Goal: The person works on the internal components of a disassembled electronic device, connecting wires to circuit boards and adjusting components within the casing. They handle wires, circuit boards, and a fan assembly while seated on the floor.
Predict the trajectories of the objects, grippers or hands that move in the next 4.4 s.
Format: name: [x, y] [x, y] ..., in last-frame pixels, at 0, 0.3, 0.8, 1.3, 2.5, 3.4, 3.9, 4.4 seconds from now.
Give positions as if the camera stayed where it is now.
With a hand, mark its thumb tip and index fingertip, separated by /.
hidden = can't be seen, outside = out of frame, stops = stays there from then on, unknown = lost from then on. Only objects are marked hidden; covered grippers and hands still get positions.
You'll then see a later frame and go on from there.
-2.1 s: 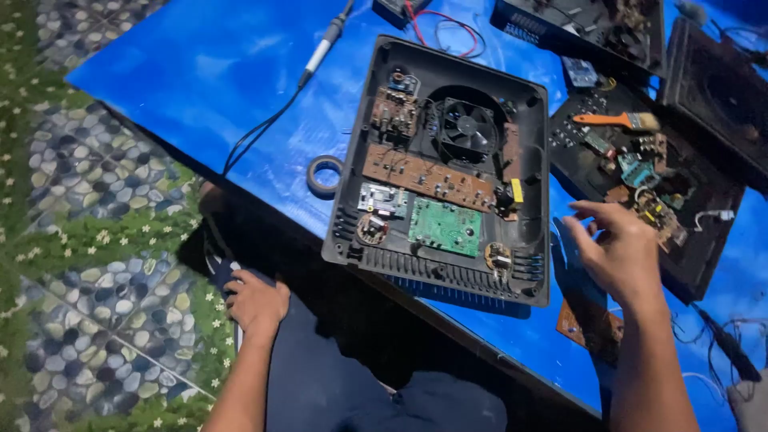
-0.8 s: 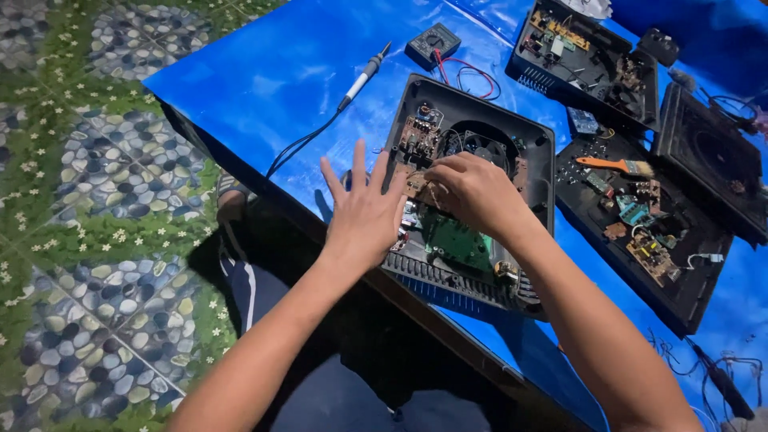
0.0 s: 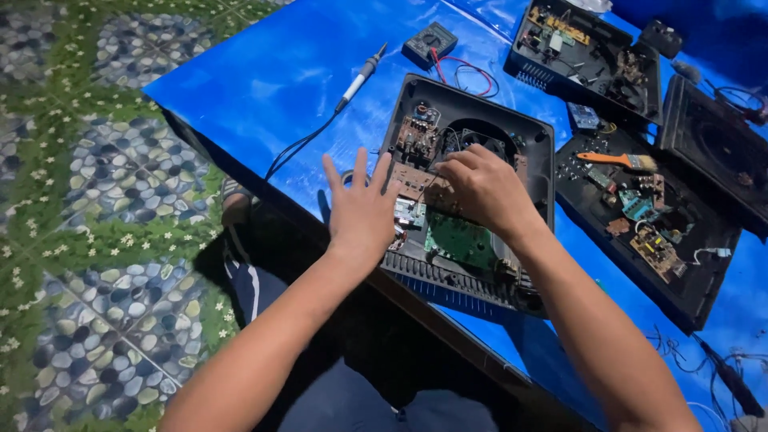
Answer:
left hand: [388, 207]/[398, 185] [389, 209]/[398, 183] [377, 229]/[391, 183] [376, 253]/[385, 217] [342, 215]/[351, 200] [383, 219]/[390, 214] [391, 203]/[391, 194] [391, 224]/[403, 215]
right hand: [442, 174]/[444, 170] [502, 130]/[493, 131] [614, 215]/[607, 204] [587, 293]/[588, 275] [597, 228]/[598, 231] [418, 197]/[411, 184] [422, 205]/[414, 196] [415, 201]/[412, 193]

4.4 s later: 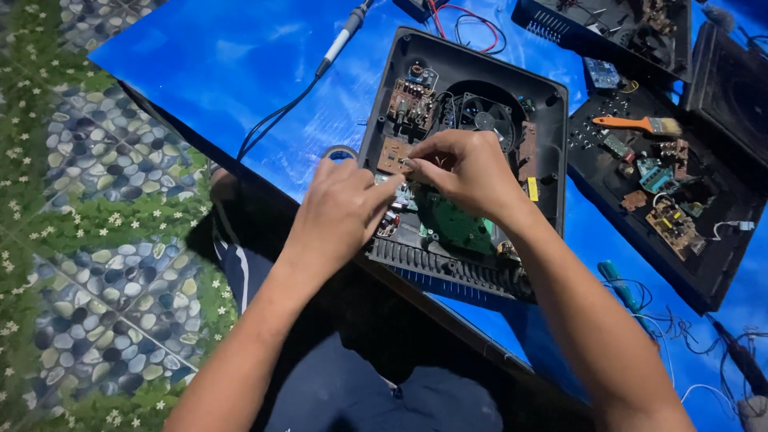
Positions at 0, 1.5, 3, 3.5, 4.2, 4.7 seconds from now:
short thin wire: [403, 167] [394, 177] [396, 181] [399, 178] [406, 178] [409, 182]
left hand: [389, 191]/[402, 181] [393, 201]/[385, 207] [399, 192]/[390, 194] [405, 179]/[388, 201] [398, 187]/[393, 198] [403, 188]/[394, 198]
right hand: [416, 165]/[412, 156] [424, 172]/[405, 162] [409, 182]/[400, 169] [407, 182]/[400, 177] [412, 183]/[403, 173] [417, 186]/[407, 173]

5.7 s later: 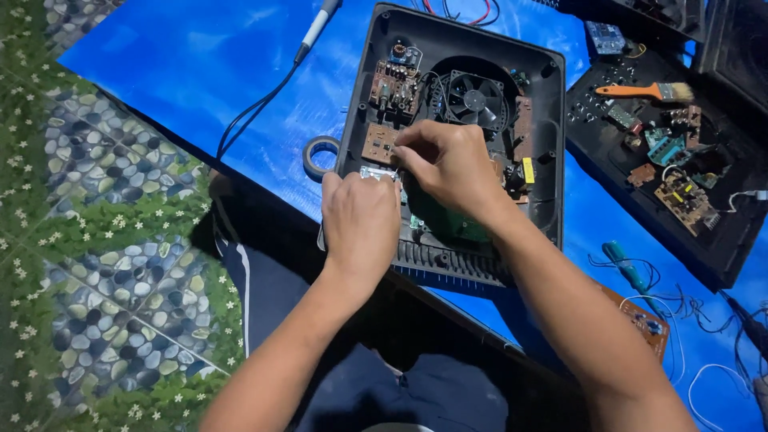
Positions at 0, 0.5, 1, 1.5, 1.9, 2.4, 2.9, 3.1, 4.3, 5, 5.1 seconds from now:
left hand: [401, 177]/[389, 203] [410, 198]/[382, 186] [408, 206]/[384, 179] [395, 192]/[377, 153] [394, 187]/[376, 169] [393, 186]/[374, 168] [391, 185]/[372, 166] [390, 186]/[372, 167] stops
right hand: [402, 151]/[398, 141] [407, 157]/[395, 143] [409, 163]/[394, 158] [407, 166]/[391, 156] [408, 169]/[392, 159] [405, 164]/[391, 157] [403, 167]/[392, 161] [402, 165]/[391, 162] [395, 162]/[396, 157] stops

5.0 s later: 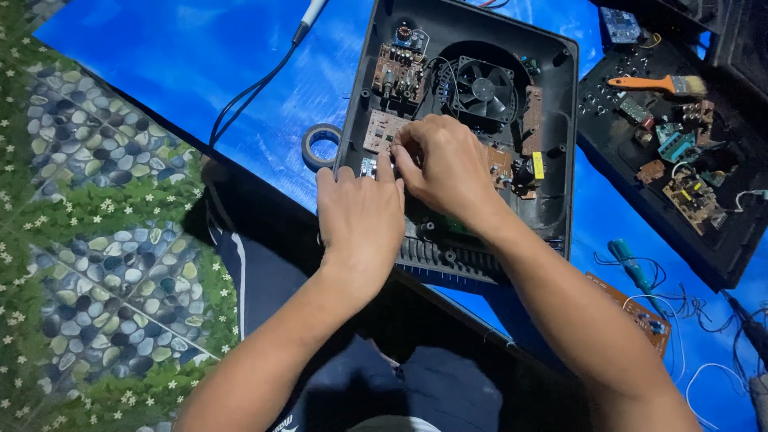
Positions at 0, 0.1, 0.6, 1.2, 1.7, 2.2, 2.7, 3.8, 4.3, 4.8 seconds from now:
left hand: [397, 181]/[379, 157] [396, 181]/[379, 157] [397, 180]/[380, 157] [397, 178]/[377, 157] [398, 177]/[379, 155] [398, 177]/[379, 153] [397, 173]/[373, 143] [400, 171]/[389, 166] [384, 164]/[389, 157] [305, 178]/[317, 149]

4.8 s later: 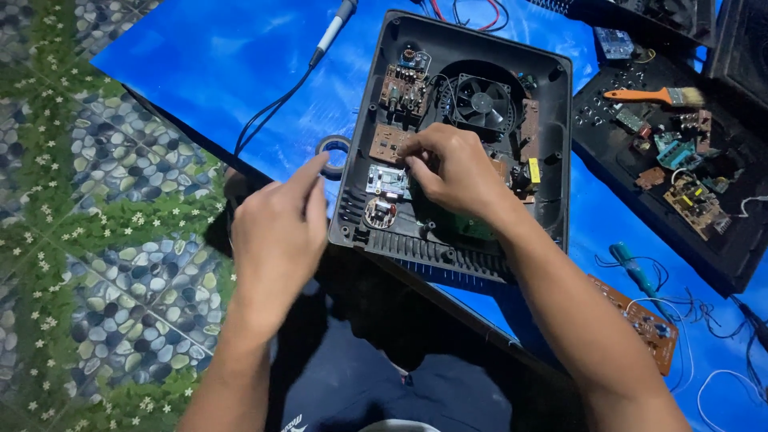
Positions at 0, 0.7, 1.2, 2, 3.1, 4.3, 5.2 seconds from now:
short thin wire: [404, 163] [396, 183] [399, 181] [405, 161] [404, 166] stops
left hand: [314, 188]/[326, 163] [288, 271]/[272, 273] [295, 277]/[268, 269] [286, 205]/[293, 195] [398, 210]/[389, 182] [404, 214]/[387, 183] [403, 214]/[386, 184]
right hand: [413, 162]/[403, 153] [410, 187]/[399, 182] [403, 189]/[400, 183] [413, 166]/[418, 161] [412, 163]/[416, 173] [401, 172]/[418, 181] [408, 169]/[416, 179]

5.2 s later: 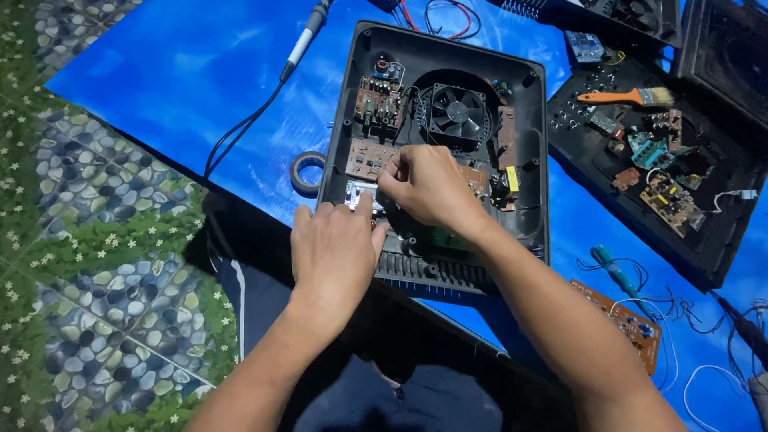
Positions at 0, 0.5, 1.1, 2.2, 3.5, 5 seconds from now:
short thin wire: [383, 176] [386, 172] [386, 174] [385, 175] [385, 171] [391, 161]
left hand: [383, 223]/[364, 194] [383, 223]/[366, 194] [383, 225]/[365, 195] [382, 216]/[377, 200] [367, 211]/[386, 192] [373, 202]/[350, 154]
right hand: [385, 178]/[395, 187] [390, 172]/[399, 180] [392, 176]/[398, 183] [391, 177]/[396, 182] [391, 175]/[395, 181] [398, 164]/[389, 149]

